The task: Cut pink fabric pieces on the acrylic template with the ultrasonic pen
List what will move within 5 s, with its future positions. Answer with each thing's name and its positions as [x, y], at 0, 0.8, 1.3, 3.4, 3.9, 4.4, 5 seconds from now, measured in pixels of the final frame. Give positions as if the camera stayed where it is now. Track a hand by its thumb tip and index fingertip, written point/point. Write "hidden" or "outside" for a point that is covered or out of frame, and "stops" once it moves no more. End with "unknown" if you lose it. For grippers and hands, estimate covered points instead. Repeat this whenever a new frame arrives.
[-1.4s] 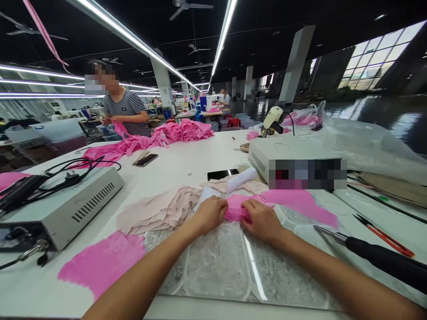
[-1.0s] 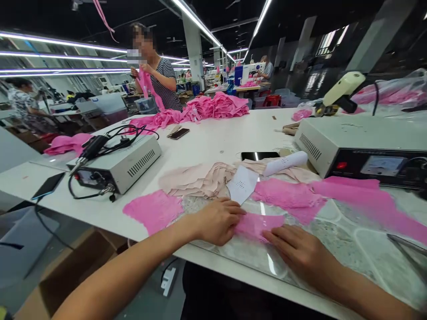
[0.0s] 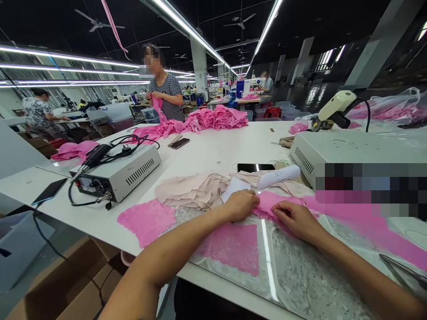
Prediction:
pink lace fabric piece: [268, 204] [280, 212] [282, 213] [310, 235] [320, 245] [318, 248] [311, 237]
left hand: [260, 210]/[260, 203] [274, 217]/[272, 208] [273, 200]/[268, 192] [295, 231]/[290, 235] [304, 250]/[289, 245] [309, 256]/[295, 250] [307, 257]/[300, 255]
right hand: [269, 210]/[274, 212] [274, 194]/[278, 195] [277, 197]/[279, 200] unknown

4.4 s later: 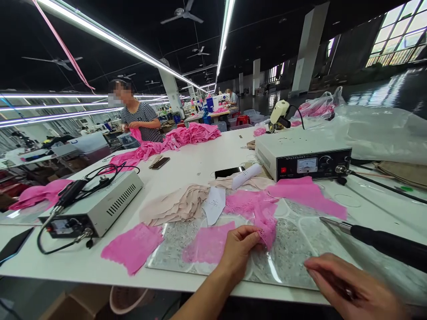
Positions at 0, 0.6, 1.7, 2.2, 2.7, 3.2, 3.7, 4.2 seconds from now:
red thread snips: hidden [280, 238] [277, 233] [289, 227] [274, 232] stops
left hand: [265, 233]/[261, 233] [267, 235]/[266, 236] [270, 234]/[265, 239] [264, 227]/[261, 234] [260, 222]/[260, 232] stops

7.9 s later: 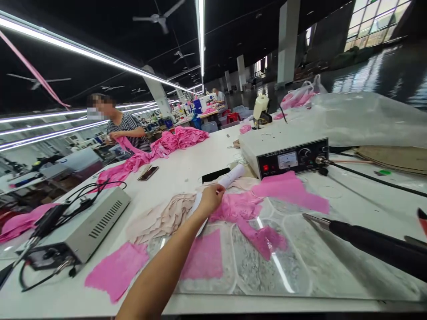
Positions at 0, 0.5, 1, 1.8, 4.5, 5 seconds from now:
pink lace fabric piece: [264, 238] [265, 243] [272, 254] [281, 255] [285, 257] [285, 257]
plain pink fabric panel: [300, 195] [300, 195] [300, 195] [300, 195] hidden [275, 187]
left hand: [232, 195]/[229, 190] [249, 249]/[252, 247] [242, 239]/[243, 224] [257, 251]/[263, 250] [220, 205]/[225, 205] [269, 194]/[270, 187]

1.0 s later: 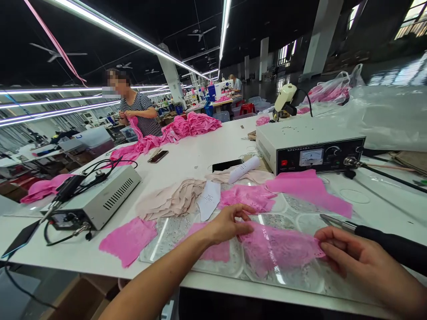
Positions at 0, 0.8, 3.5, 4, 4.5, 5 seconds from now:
pink lace fabric piece: [280, 247] [291, 249] [295, 252] stops
plain pink fabric panel: [320, 196] [320, 196] hidden [290, 182] [292, 182] [294, 182]
left hand: [251, 228]/[253, 214] [266, 242]/[272, 242] [231, 193]/[236, 194] [284, 189]/[285, 182] [291, 181]/[292, 174] [296, 188]/[290, 185]
right hand: [315, 239]/[312, 246] [309, 228]/[300, 216] unknown

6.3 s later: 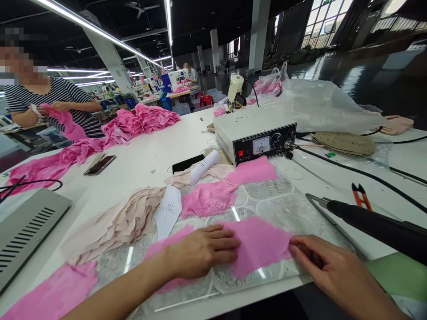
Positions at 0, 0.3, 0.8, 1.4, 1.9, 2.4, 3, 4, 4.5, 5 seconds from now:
plain pink fabric panel: [257, 244] [263, 243] [269, 241] [272, 240] [247, 246] [260, 253] [261, 252] [259, 252] [259, 254] [254, 254]
left hand: [224, 258]/[236, 260] [236, 252]/[255, 252] [253, 261]/[268, 253] [251, 261]/[265, 257] [254, 307]/[254, 284] [253, 313]/[250, 287] [222, 268]/[224, 263] [216, 253]/[221, 258] [216, 255]/[220, 255] [184, 268]/[195, 262]
right hand: [295, 246]/[292, 247] [306, 253]/[299, 253] [319, 258]/[303, 252] [320, 257]/[303, 251] [262, 237]/[254, 242] [224, 233]/[222, 242] [224, 234]/[224, 240] [217, 233]/[222, 234] [223, 232]/[221, 238] [232, 223]/[232, 226]

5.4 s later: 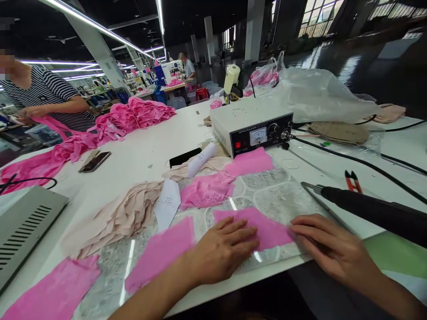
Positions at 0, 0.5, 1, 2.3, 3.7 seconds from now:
black ultrasonic cutting pen: [374, 212] [374, 212] [374, 212] [375, 212] [377, 224]
left hand: [249, 254]/[264, 247] [269, 247]/[288, 240] [274, 253]/[283, 231] [275, 258]/[280, 233] [276, 258]/[280, 233]
right hand: [301, 235]/[289, 232] [319, 237]/[310, 232] [314, 244]/[299, 234] [353, 223]/[367, 209] [412, 212]/[384, 208]

